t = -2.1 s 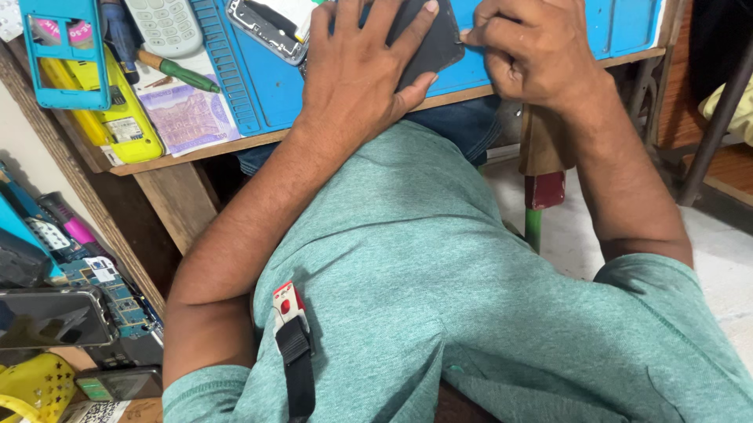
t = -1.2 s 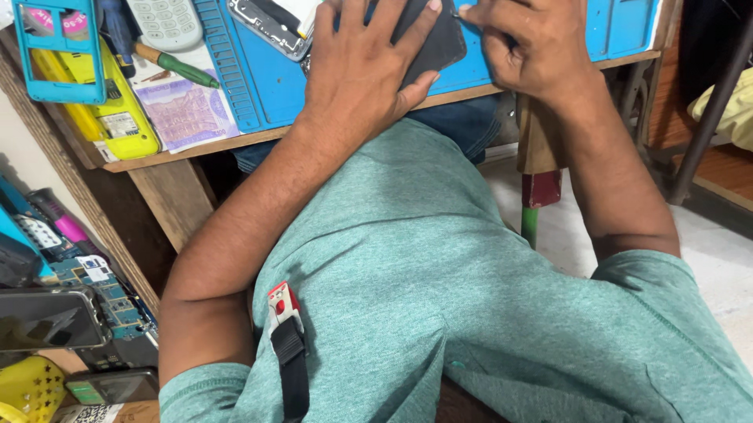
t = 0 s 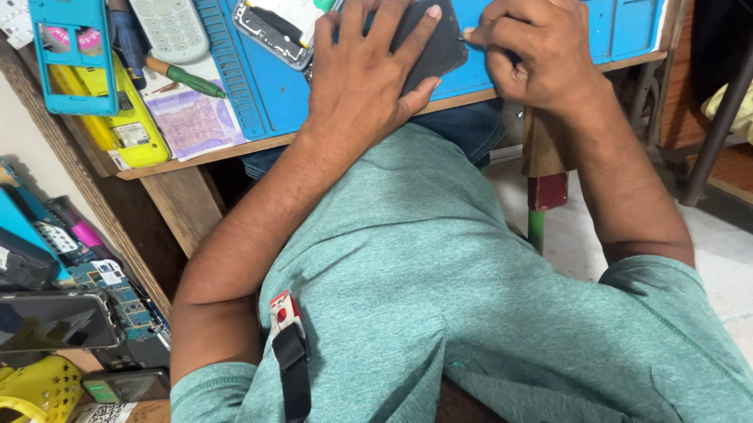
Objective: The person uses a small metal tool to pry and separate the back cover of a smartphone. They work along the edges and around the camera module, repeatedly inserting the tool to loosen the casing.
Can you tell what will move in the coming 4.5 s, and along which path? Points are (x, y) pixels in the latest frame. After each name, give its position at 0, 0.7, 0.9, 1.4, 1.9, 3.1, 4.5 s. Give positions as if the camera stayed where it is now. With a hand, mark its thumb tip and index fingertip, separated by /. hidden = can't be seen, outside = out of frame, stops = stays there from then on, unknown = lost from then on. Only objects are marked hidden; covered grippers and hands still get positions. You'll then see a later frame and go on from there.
small metal pry tool: (465, 40) (467, 51) (471, 56) (469, 44) (466, 52) stops
right hand: (500, 40)/(484, 43) (500, 51)/(488, 56) (499, 49)/(488, 59) (501, 43)/(487, 50) (503, 52)/(481, 54) (494, 51)/(485, 61) (499, 56)/(488, 63)

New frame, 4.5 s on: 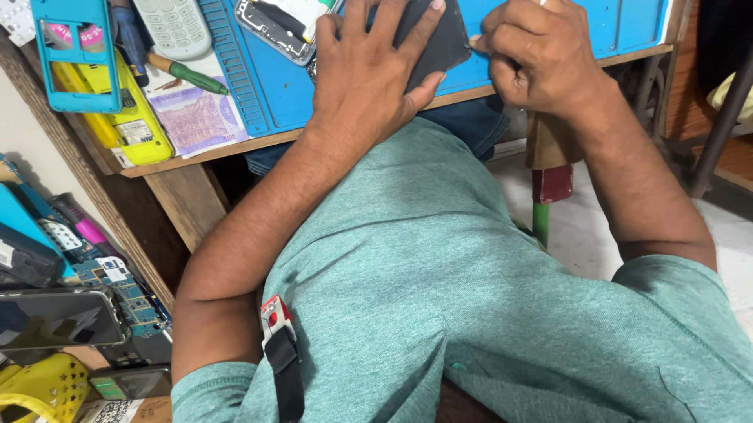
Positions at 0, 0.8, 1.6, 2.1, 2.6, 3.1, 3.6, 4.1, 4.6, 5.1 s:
small metal pry tool: (472, 47) (479, 58) (470, 54) (469, 56) (464, 56) (465, 56) (486, 14) (456, 5) (464, 22) (465, 22)
left hand: (439, 75)/(427, 8) (438, 78)/(430, 10) (438, 75)/(428, 9) (438, 78)/(430, 9) (440, 76)/(427, 10) (437, 78)/(426, 10) (438, 91)/(437, 17) (432, 91)/(434, 21) stops
right hand: (503, 46)/(491, 53) (511, 50)/(490, 54) (499, 61)/(490, 61) (494, 61)/(481, 57) (495, 52)/(477, 57) (494, 58)/(482, 66) (522, 23)/(501, 14) (494, 13)/(470, 6) (496, 17)/(476, 21) (500, 23)/(487, 27)

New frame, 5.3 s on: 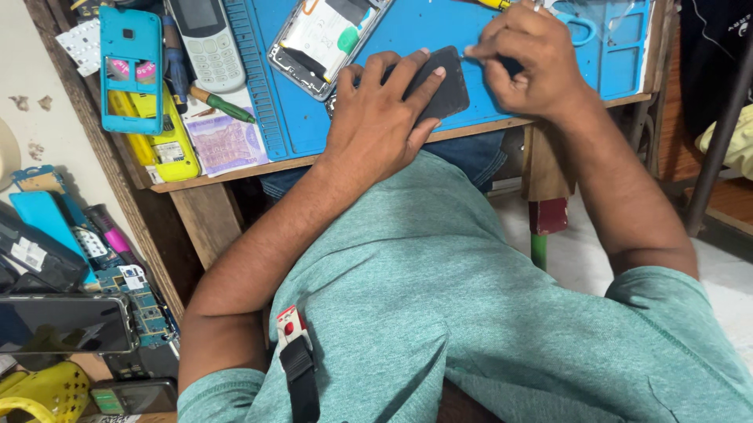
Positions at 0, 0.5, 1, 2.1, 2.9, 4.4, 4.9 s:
black phone back cover: (432, 90) (432, 88) (431, 91) (390, 101) (431, 109) (407, 76) (409, 84)
small metal pry tool: (466, 55) (467, 75) (502, 71) (536, 66) hidden (450, 41) (489, 36)
opened smartphone body with white battery: (329, 33) (329, 33) (329, 33) (329, 33) (329, 33) outside (331, 9)
left hand: (435, 129)/(434, 74) (436, 126)/(435, 69) (436, 131)/(442, 77) (474, 164)/(481, 95) (443, 154)/(439, 133) (355, 28)/outside (431, 130)/(441, 68)
right hand: (494, 57)/(477, 59) (494, 72)/(482, 77) (519, 68)/(512, 65) (552, 75)/(551, 62) (475, 164)/(463, 84) (447, 127)/(452, 33) (509, 70)/(483, 33)

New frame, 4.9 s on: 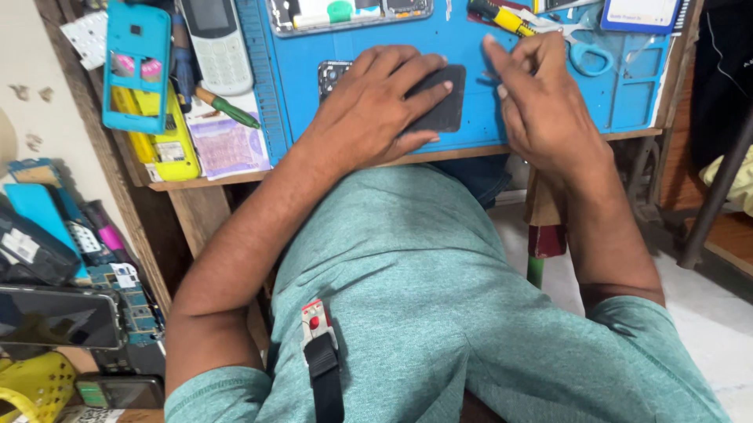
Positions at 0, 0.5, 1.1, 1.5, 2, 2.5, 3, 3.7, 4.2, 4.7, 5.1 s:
black phone back cover: (412, 98) (403, 101) (406, 103) (407, 107) (393, 106) (396, 101) (407, 104) (417, 97) (418, 96) (411, 103) (410, 101)
small metal pry tool: (494, 56) (464, 72) (460, 91) (461, 70) (454, 101) (442, 49) (417, 78) (384, 88) (389, 89) (422, 65) (425, 62)
left hand: (431, 145)/(446, 85) (430, 141)/(436, 76) (427, 146)/(437, 77) (417, 151)/(431, 103) (378, 145)/(390, 105) (372, 139)/(354, 71) (397, 161)/(361, 93) (399, 160)/(378, 96) stops
right hand: (511, 92)/(489, 54) (487, 75)/(475, 74) (487, 95)/(466, 98) (493, 80)/(475, 76) (470, 97)/(464, 98) (450, 60)/(442, 45) (434, 90)/(424, 75) (399, 104)/(391, 90) (405, 106)/(395, 91) (431, 83)/(426, 71) (436, 84)/(429, 76)

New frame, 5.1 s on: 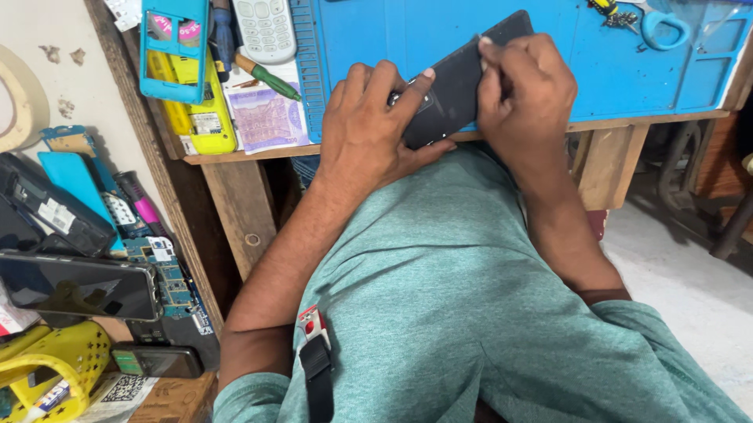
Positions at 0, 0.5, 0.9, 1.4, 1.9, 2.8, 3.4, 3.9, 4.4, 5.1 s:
black phone back cover: (459, 82) (460, 81) (458, 82) (470, 81) (465, 80) (478, 102) (476, 90) (474, 89) (476, 89) (502, 98)
small metal pry tool: (481, 39) (482, 39) (477, 43) (526, 11) (500, 29) (559, 58) (537, 64) (535, 49) (538, 48) (529, 76)
left hand: (442, 147)/(429, 75) (447, 147)/(429, 76) (447, 149)/(428, 77) (450, 151)/(428, 76) (447, 152)/(427, 76) (479, 144)/(499, 74) (479, 116)/(501, 79) (479, 116)/(501, 79) (487, 118)/(503, 79) (519, 91)/(505, 76)
right hand: (490, 64)/(484, 55) (498, 65)/(491, 50) (492, 69)/(484, 52) (529, 43)/(524, 20) (510, 56)/(501, 36) (576, 78)/(567, 57) (568, 64)/(552, 64) (568, 60)/(551, 57) (564, 55)/(549, 52) (557, 78)/(547, 70)

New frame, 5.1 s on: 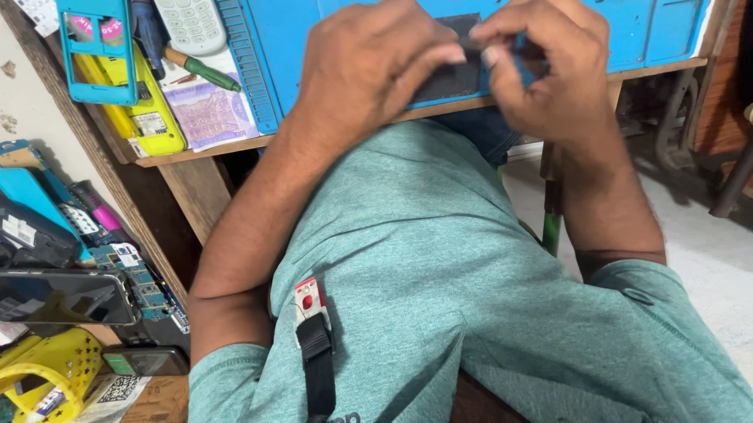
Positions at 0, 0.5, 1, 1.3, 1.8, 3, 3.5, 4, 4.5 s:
black phone back cover: (441, 68) (426, 60) (442, 55) (457, 22) (444, 46) (404, 52) (400, 50) (423, 19) (425, 27)
small metal pry tool: (473, 41) (500, 17) hidden hidden hidden (453, 22) (411, 10) outside outside
left hand: (456, 58)/(441, 44) (419, 115)/(416, 11) (428, 34)/(411, 34) (411, 1)/(406, 24) (373, 37)/(384, 19) (395, 106)/(376, 12) (391, 99)/(373, 29) (419, 91)/(376, 15) (396, 104)/(381, 24)
right hand: (504, 40)/(490, 32) (482, 55)/(499, 9) outside/(533, 20) outside/(512, 6) (488, 25)/(489, 38) (481, 28)/(468, 7) (459, 6)/(440, 10) (444, 27)/outside (438, 37)/outside

